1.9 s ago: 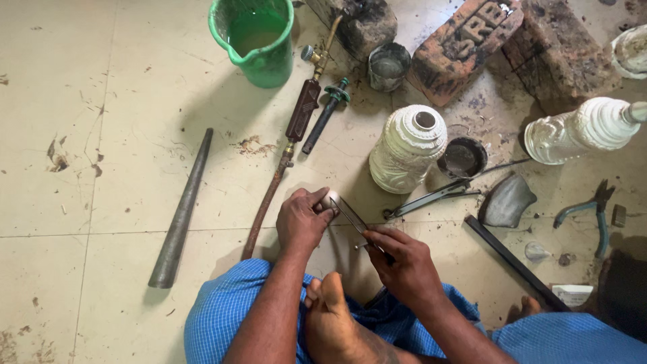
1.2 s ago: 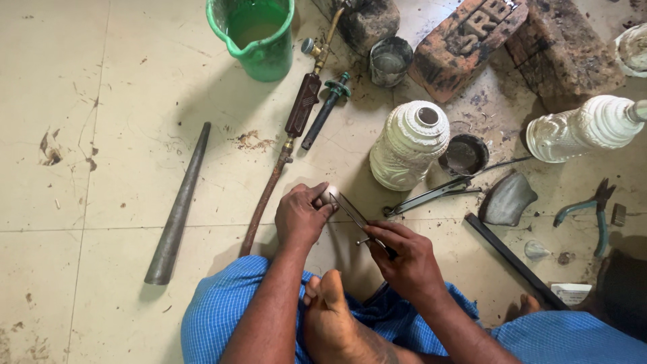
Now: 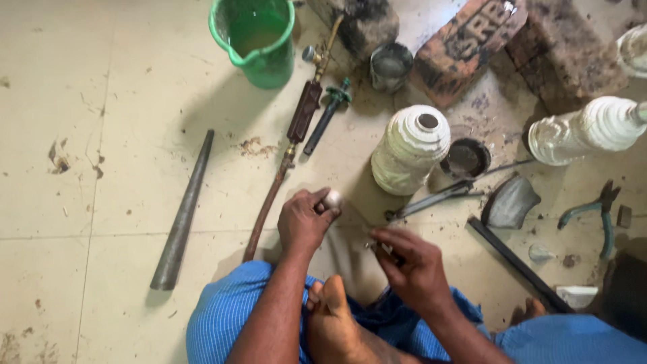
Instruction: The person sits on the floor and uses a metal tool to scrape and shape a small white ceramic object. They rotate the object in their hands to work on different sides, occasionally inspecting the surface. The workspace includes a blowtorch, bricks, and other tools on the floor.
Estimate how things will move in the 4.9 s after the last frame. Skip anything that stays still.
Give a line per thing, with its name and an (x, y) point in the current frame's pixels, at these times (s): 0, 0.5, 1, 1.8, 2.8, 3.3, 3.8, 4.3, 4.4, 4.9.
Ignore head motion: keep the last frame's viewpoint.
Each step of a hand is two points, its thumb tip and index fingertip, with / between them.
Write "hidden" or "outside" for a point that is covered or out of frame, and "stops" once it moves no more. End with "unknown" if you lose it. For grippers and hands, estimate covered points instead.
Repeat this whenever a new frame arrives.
metal spring divider compass: (372, 235) (384, 224) (380, 227) (372, 231) (366, 229) (368, 231) (369, 230) (379, 227) (376, 229) (368, 229)
right hand: (377, 250)/(375, 231) (388, 243)/(388, 227) (388, 253)/(382, 228) (380, 257)/(371, 232) (378, 250)/(367, 232) (379, 251)/(368, 232) (379, 251)/(369, 230) (388, 254)/(381, 229) (385, 255)/(378, 231) (375, 252)/(368, 229)

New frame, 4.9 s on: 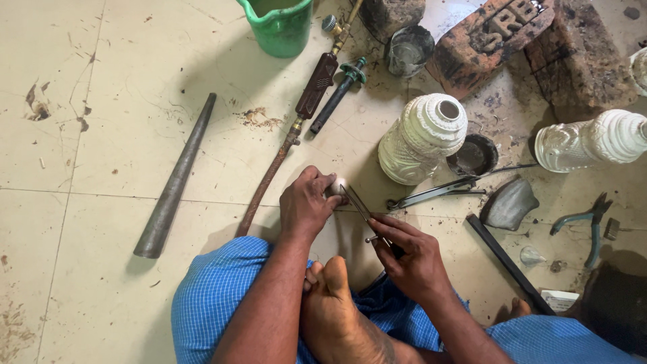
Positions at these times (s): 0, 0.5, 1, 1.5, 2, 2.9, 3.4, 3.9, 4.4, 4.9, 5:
left hand: (340, 201)/(334, 178) (341, 200)/(331, 183) (342, 200)/(333, 180) (342, 201)/(334, 182) (354, 207)/(328, 190) (347, 206)/(336, 177) (346, 204)/(335, 180) (344, 200)/(337, 178) stops
right hand: (377, 244)/(372, 221) (378, 247)/(370, 224) (379, 244)/(371, 221) (382, 245)/(374, 223) (389, 248)/(385, 224) (387, 247)/(382, 223) (380, 246)/(374, 222) stops

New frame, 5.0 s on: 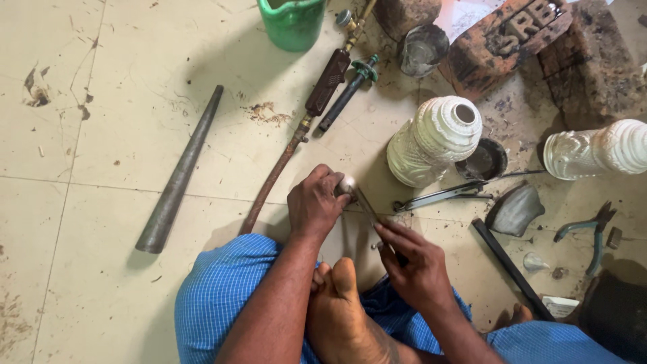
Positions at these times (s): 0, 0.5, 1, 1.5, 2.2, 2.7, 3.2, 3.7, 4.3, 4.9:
small white rounded knob: (346, 184) (346, 185) (347, 186) (347, 186) (347, 186) (346, 186) (344, 182) (345, 182) (393, 315) outside
metal spring divider compass: (377, 223) (377, 221) (376, 224) (376, 227) (378, 223) (379, 226) (392, 214) (392, 220) (413, 267) (420, 267)
left hand: (348, 199)/(340, 178) (349, 199)/(339, 177) (346, 199)/(339, 177) (348, 200)/(339, 177) (348, 198)/(338, 179) (348, 198)/(338, 181) (345, 198)/(340, 175) (358, 202)/(338, 171) (397, 344)/(401, 293) outside/(435, 359)
right hand: (382, 249)/(378, 226) (382, 245)/(379, 223) (381, 247)/(377, 223) (383, 249)/(377, 226) (385, 245)/(378, 221) (385, 245)/(378, 223) (398, 243)/(394, 221) (394, 242)/(391, 220) (416, 288)/(405, 262) outside/(438, 362)

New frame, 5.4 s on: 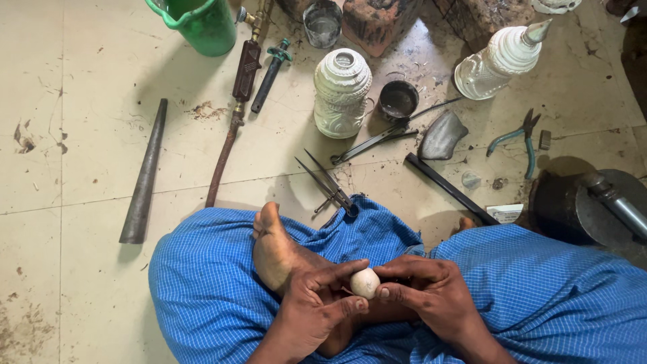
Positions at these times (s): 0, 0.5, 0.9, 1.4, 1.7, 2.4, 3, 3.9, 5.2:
small white rounded knob: (365, 283) (365, 285) (363, 287) (316, 299) (322, 299) (321, 297) (321, 299) hidden hidden
metal spring divider compass: (332, 188) (332, 188) (332, 188) (326, 191) (344, 204) (378, 333) (373, 333) (317, 318) (332, 319)
left hand: (367, 304)/(369, 266) (367, 304)/(370, 267) (364, 309)/(368, 272) (322, 319)/(318, 283) (329, 318)/(321, 285) (331, 316)/(320, 281) (330, 319)/(320, 282) (324, 311)/(336, 303) (315, 308)/(331, 295)
right hand: (384, 292)/(377, 274) (384, 292)/(378, 275) (382, 294)/(376, 279) (338, 207)/(330, 193) (358, 211)/(361, 202) (415, 339)/(415, 298) (407, 339)/(406, 298) (363, 343)/(332, 290) outside/(321, 289)

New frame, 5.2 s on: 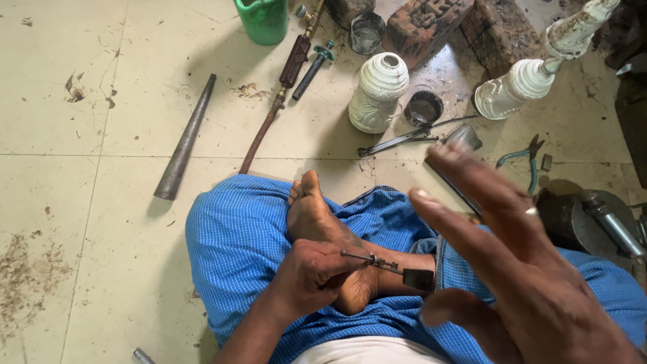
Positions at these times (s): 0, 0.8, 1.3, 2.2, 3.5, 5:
small white rounded knob: hidden hidden (355, 267) (341, 259) (344, 260) (337, 256)
metal spring divider compass: (386, 266) (392, 270) (403, 277) (419, 292) (414, 281) (371, 294)
left hand: (351, 272)/(371, 258) (349, 276)/(373, 264) (365, 280)/(367, 251) (354, 273)/(342, 246) (349, 271)/(350, 244) (308, 260)/(333, 259)
right hand: (423, 311)/(412, 212) (469, 338)/(489, 141) (415, 302)/(396, 263) (426, 310)/(430, 277) (422, 293)/(422, 258) (433, 291)/(434, 267)

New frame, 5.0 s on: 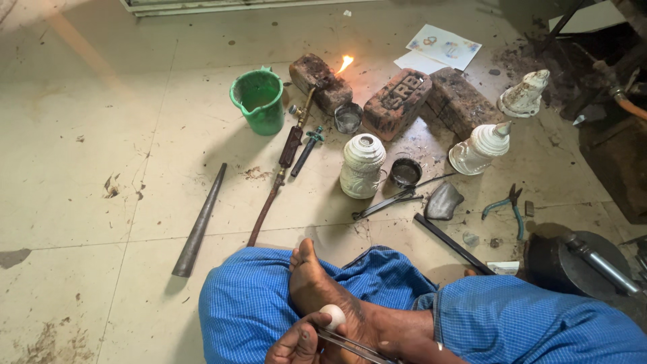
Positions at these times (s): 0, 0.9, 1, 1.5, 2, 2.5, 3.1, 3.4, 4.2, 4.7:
metal spring divider compass: (369, 354) (421, 343) (415, 346) (405, 348) (386, 342) (389, 338) (387, 339) (392, 339) (382, 340) (410, 328)
left hand: (304, 325)/(328, 320) (331, 322)/(324, 299) (333, 323)/(326, 304) (340, 330)/(330, 306) (341, 333)/(333, 311) stops
right hand: (428, 344)/(426, 319) (433, 350)/(435, 328) (435, 358)/(429, 333) (408, 356)/(415, 330) (400, 356)/(389, 335) (393, 351)/(402, 336) (396, 351)/(396, 335) (397, 345)/(406, 330) (389, 352)/(385, 329) (409, 320)/(410, 320)

